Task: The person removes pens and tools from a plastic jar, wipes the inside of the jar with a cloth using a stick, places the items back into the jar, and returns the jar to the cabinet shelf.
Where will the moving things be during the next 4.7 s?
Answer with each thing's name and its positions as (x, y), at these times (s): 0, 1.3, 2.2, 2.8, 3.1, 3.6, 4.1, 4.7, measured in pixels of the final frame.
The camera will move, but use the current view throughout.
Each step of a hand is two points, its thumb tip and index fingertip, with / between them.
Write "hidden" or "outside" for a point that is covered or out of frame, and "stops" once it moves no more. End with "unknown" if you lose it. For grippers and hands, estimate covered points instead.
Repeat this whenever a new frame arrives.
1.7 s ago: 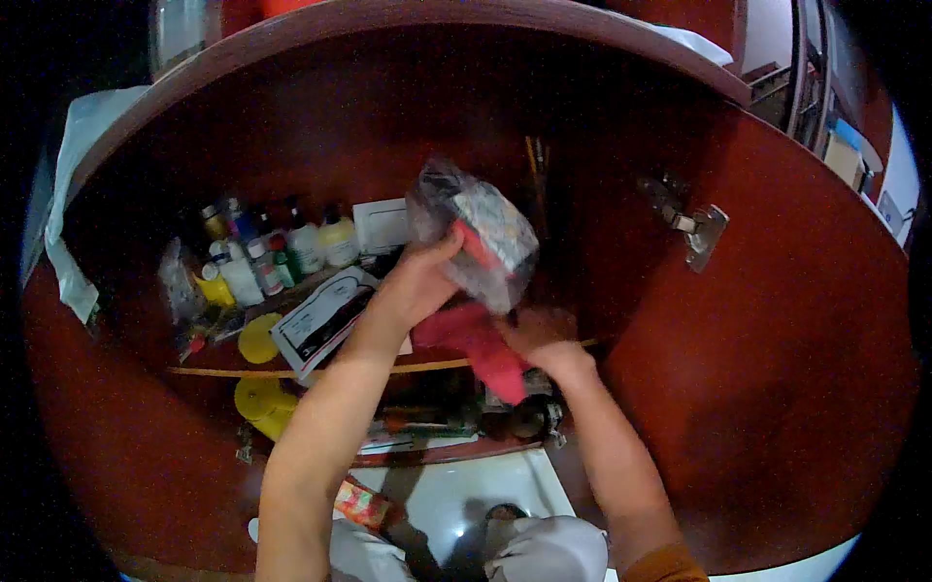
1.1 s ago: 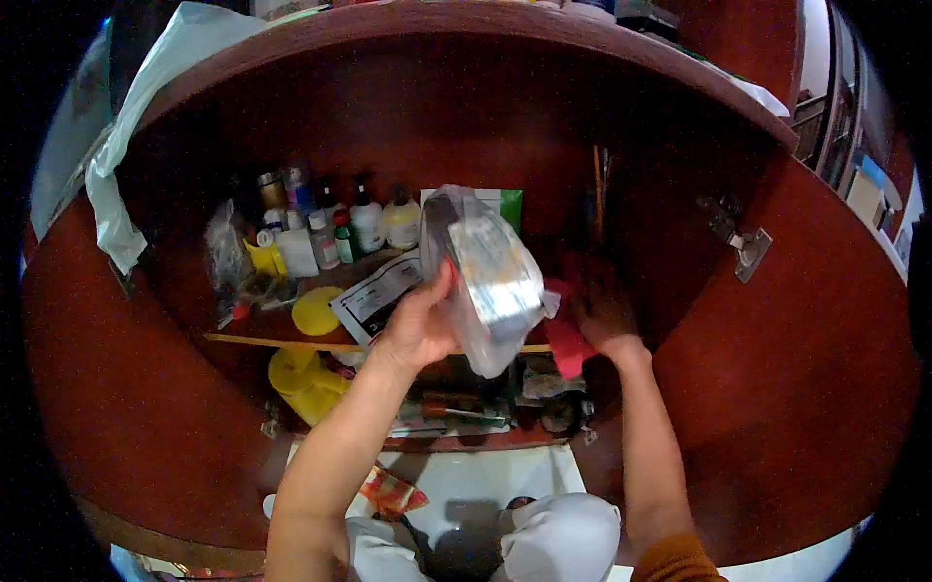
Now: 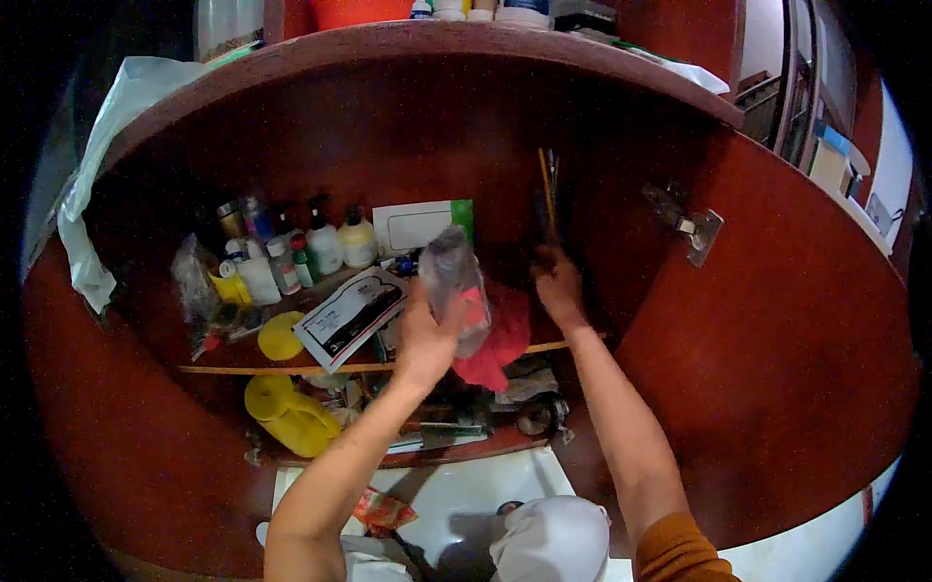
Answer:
clear plastic bag of medicine packs: (453, 288) (402, 234) (335, 256) (345, 271) stops
red cloth: (498, 335) (509, 312) stops
clear plastic jar: (550, 223) (550, 223) (545, 214) (482, 248) (423, 335) (432, 408) (428, 437) (413, 455)
bunch of pencils and thin sticks: (549, 180) (549, 180) (537, 177) (520, 204) (452, 311) (484, 363) (562, 397) (449, 433)
left hand: (462, 298)/(435, 276) (411, 249)/(378, 235) (326, 276)/(298, 253) (395, 294)/(371, 250) (427, 391)/(381, 317) (423, 454)/(390, 395) (419, 463)/(393, 406) (409, 466)/(378, 414)
right hand: (530, 266)/(538, 247) (507, 275)/(507, 274) (521, 217)/(562, 198) (503, 237)/(519, 207) (450, 347)/(448, 284) (510, 307)/(487, 324) (655, 322)/(613, 345) (431, 428)/(440, 446)

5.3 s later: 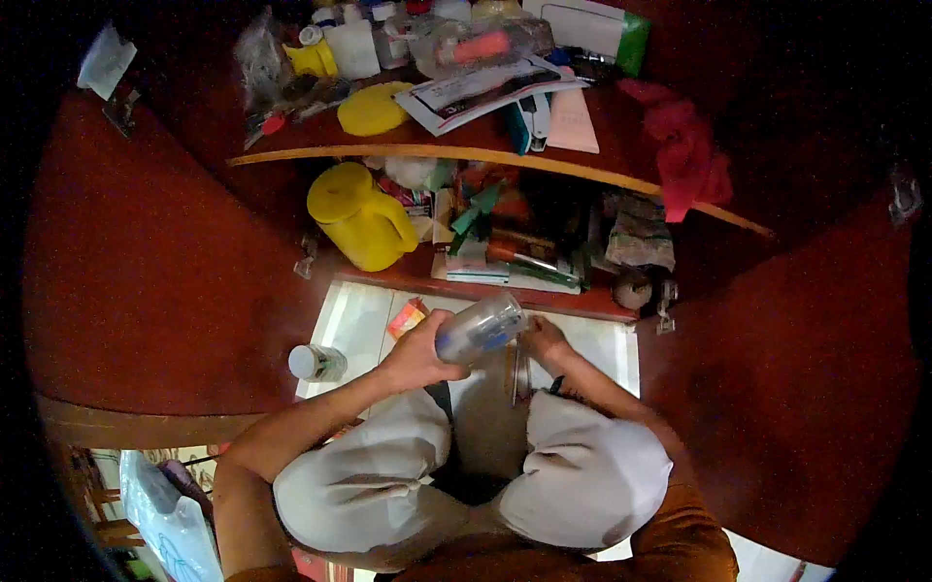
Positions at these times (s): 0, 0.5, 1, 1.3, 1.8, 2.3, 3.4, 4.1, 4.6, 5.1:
clear plastic jar: (479, 329) (501, 344) (489, 333) (498, 323) (468, 325) (453, 319) (442, 320) (427, 302) (444, 310) (486, 321)
bunch of pencils and thin sticks: (518, 371) (507, 395) stops
wide thermometer case with yellow label: hidden hidden hidden hidden (517, 337) (524, 341) (556, 341) (577, 318) (525, 358) (523, 390)
black pen: hidden hidden hidden (541, 336) (557, 337) (556, 339) (566, 340) (589, 326) (523, 347) hidden
white ridged plastic piece: hidden hidden hidden hidden hidden (444, 320) (434, 334) (454, 307) (476, 316) (490, 316)
wide blue case cap: hidden hidden hidden hidden (495, 327) (495, 328) (532, 327) (555, 302) (514, 355) (510, 383)
left hand: (462, 371)/(454, 319) (471, 358)/(498, 324) (455, 355)/(480, 306) (456, 343)/(500, 309) (434, 356)/(432, 297) (426, 354)/(410, 295) (431, 360)/(404, 296) (423, 347)/(382, 285) (435, 353)/(398, 285) (450, 345)/(484, 310)
right hand: (517, 332)/(522, 322) (515, 311)/(484, 323) (523, 314)/(506, 315) (520, 345)/(513, 324) (559, 313)/(534, 309) (555, 316)/(531, 302) (590, 321)/(571, 300) (597, 314)/(586, 299) (533, 360)/(535, 349) (531, 295)/(500, 305)

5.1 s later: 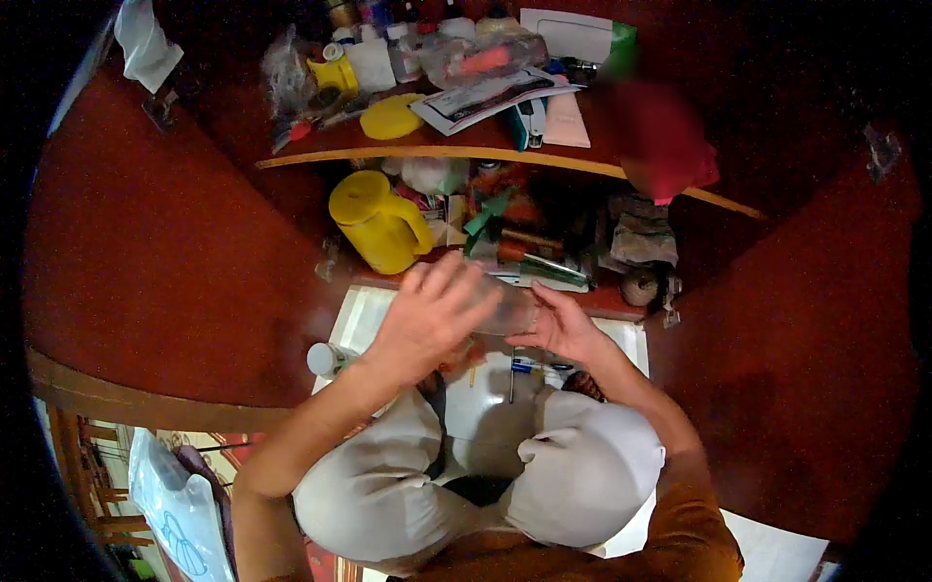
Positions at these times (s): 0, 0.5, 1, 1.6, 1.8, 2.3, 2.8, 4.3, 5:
clear plastic jar: (495, 307) (476, 301) (460, 295) (443, 291) (443, 294) (444, 299) (433, 293) (403, 284) (368, 353)
slim tube with blue cap: hidden (502, 314) (521, 311) (541, 312) (539, 307) (547, 302) (557, 292) (544, 295) (539, 268)
white ridged plastic piece: (498, 300) (511, 301) (522, 301) (553, 300) (560, 295) (572, 296) (586, 292) (583, 292) (575, 258)
thin glass thermometer: hidden hidden hidden hidden (514, 295) (514, 299) (507, 285) (500, 263) (492, 237)
left hand: (460, 324)/(491, 288) (429, 318)/(458, 280) (423, 319)/(436, 270) (426, 320)/(413, 264) (429, 326)/(411, 266) (435, 339)/(411, 269) (436, 333)/(405, 266) (427, 335)/(396, 270) (394, 365)/(369, 344)
right hand: (538, 286)/(509, 297) (526, 297)/(505, 294) (537, 300)/(522, 293) (559, 324)/(539, 300) (568, 322)/(543, 302) (578, 326)/(550, 301) (581, 319)/(568, 297) (576, 321)/(560, 295) (571, 295)/(555, 269)

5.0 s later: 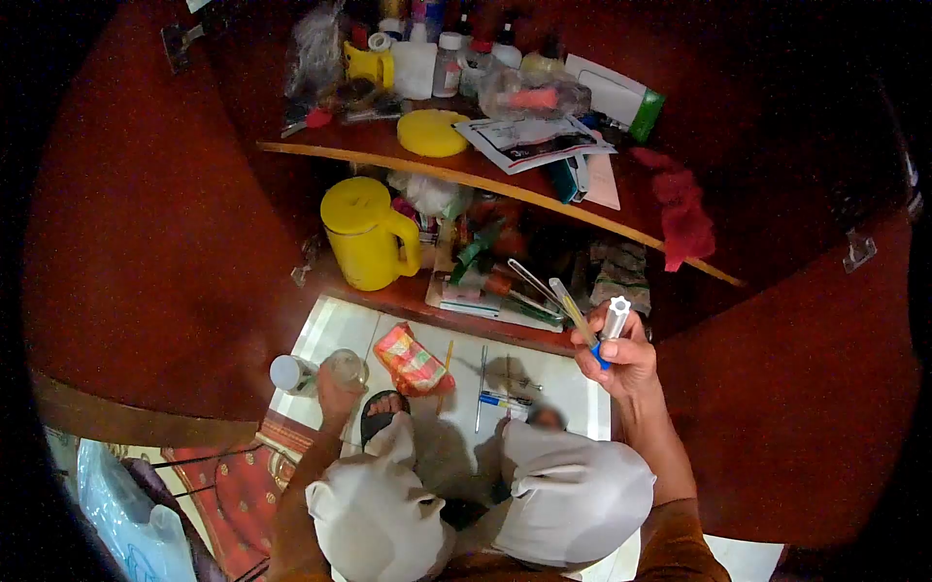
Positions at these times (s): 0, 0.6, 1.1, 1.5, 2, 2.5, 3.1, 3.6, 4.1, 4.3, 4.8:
wide thermometer case with yellow label: (502, 402) (502, 402) (502, 402) (502, 402) (502, 402) (502, 402) (502, 402) (515, 381) (536, 342) (541, 328) (561, 303)
slim tube with blue cap: (580, 323) (573, 327) (481, 357) (558, 292) (537, 334) (498, 362) (485, 323) (494, 354) (463, 353) (447, 357) (464, 325)
white ridged plastic piece: (615, 319) (613, 321) (527, 331) (607, 274) (605, 321) (559, 339) (505, 409) hidden hidden hidden hidden
thin glass thermometer: (537, 287) (522, 290) (400, 340) (414, 284) (471, 362) (449, 342) (467, 313) (467, 331) (447, 322) (442, 318) hidden
wide blue case cap: (489, 399) (489, 399) (489, 399) (489, 399) (489, 399) (489, 399) (489, 399) (506, 366) (537, 306) (547, 282) (591, 265)
left hand: (361, 385)/(335, 360) (348, 405)/(329, 389) (396, 356)/(414, 302) (356, 257)/(416, 247) (447, 322)/(475, 309) (466, 332)/(479, 315) (468, 301)/(475, 308) (475, 323)/(483, 333) (444, 306)/(465, 322) (448, 312)/(466, 331) (514, 365)/(509, 345)
right hand: (609, 351)/(594, 325) (610, 359)/(589, 332) (534, 379)/(498, 346) (606, 324)/(571, 277) (588, 372)/(569, 322) (557, 384)/(536, 342) (511, 414)/(504, 400) (509, 401)/(508, 393) (546, 355)/(525, 336) (551, 339)/(529, 321) (560, 326)/(534, 291)

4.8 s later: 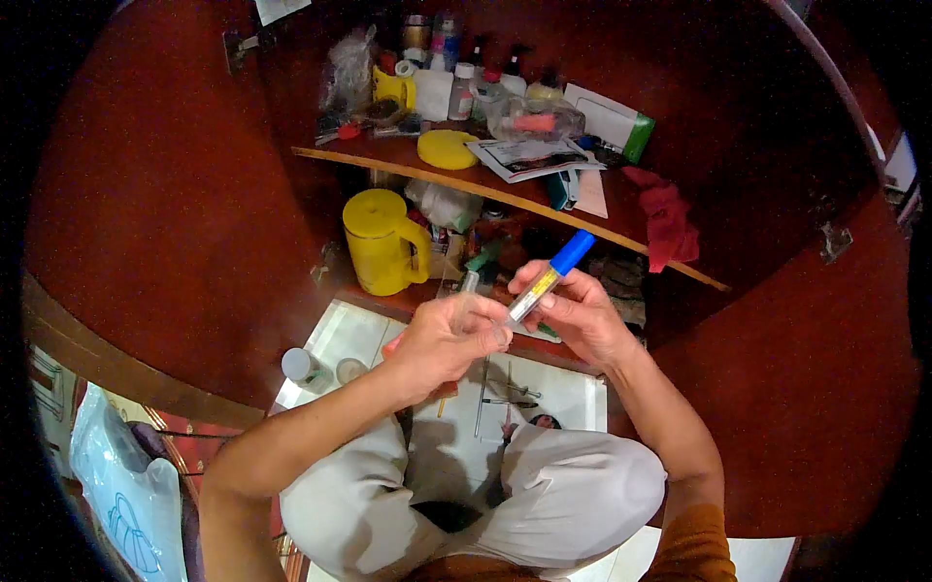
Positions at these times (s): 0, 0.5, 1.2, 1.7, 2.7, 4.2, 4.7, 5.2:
wide thermometer case with yellow label: (546, 282) (545, 305) (549, 314) (558, 315) (563, 327) (489, 346) (495, 347) (507, 357)
slim tube with blue cap: (465, 298) (481, 318) (480, 330) (467, 310) (450, 281) (387, 315) (354, 304) (384, 425)
thin glass thermometer: hidden hidden hidden (487, 307) (464, 286) (451, 284) (428, 274) (458, 360)
wide blue case cap: (572, 252) (576, 277) (595, 307) (593, 308) (602, 339) (534, 357) (537, 353) (550, 367)
left hand: (505, 333)/(502, 320) (515, 341)/(521, 332) (514, 348)/(518, 333) (499, 324)/(509, 323) (460, 283)/(468, 305) (472, 287)/(468, 243) (441, 266)/(438, 233) (504, 377)/(501, 326)
right hand: (544, 300)/(524, 274) (575, 284)/(554, 271) (567, 317)/(558, 287) (567, 309)/(559, 273) (551, 340)/(554, 303) (500, 371)/(490, 326) (502, 367)/(493, 327) (519, 356)/(505, 328)

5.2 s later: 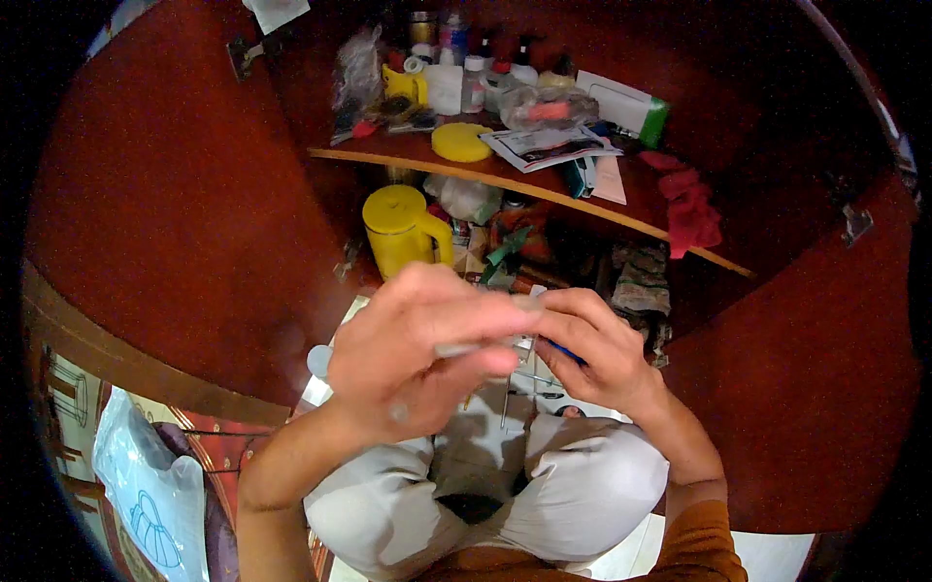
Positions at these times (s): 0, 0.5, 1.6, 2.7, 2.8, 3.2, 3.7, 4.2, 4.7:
wide thermometer case with yellow label: (524, 343) (543, 310) (565, 336) (555, 325) (555, 327) (552, 316) (559, 319) (558, 317) (551, 323)
thin glass thermometer: (473, 346) (455, 280) (512, 357) (509, 344) (513, 343) (504, 342) stops
wide blue case cap: (568, 354) (590, 308) (604, 271) (584, 283) (583, 284) (579, 266) (590, 270) (590, 268) (579, 275)
left hand: (519, 362)/(515, 311) (473, 268)/(478, 269) (543, 377)/(531, 376) (535, 365)/(522, 370) (538, 366)/(523, 371) (536, 352)/(527, 359) (539, 355)/(529, 364) (537, 353)/(528, 359) (538, 353)/(533, 357)
right hand: (539, 344)/(524, 316) (550, 321)/(543, 282) (615, 249)/(606, 238) (573, 273)/(569, 257) (573, 275)/(568, 259) (587, 267)/(568, 227) (597, 274)/(577, 228) (598, 275)/(580, 226) (583, 286)/(565, 239)

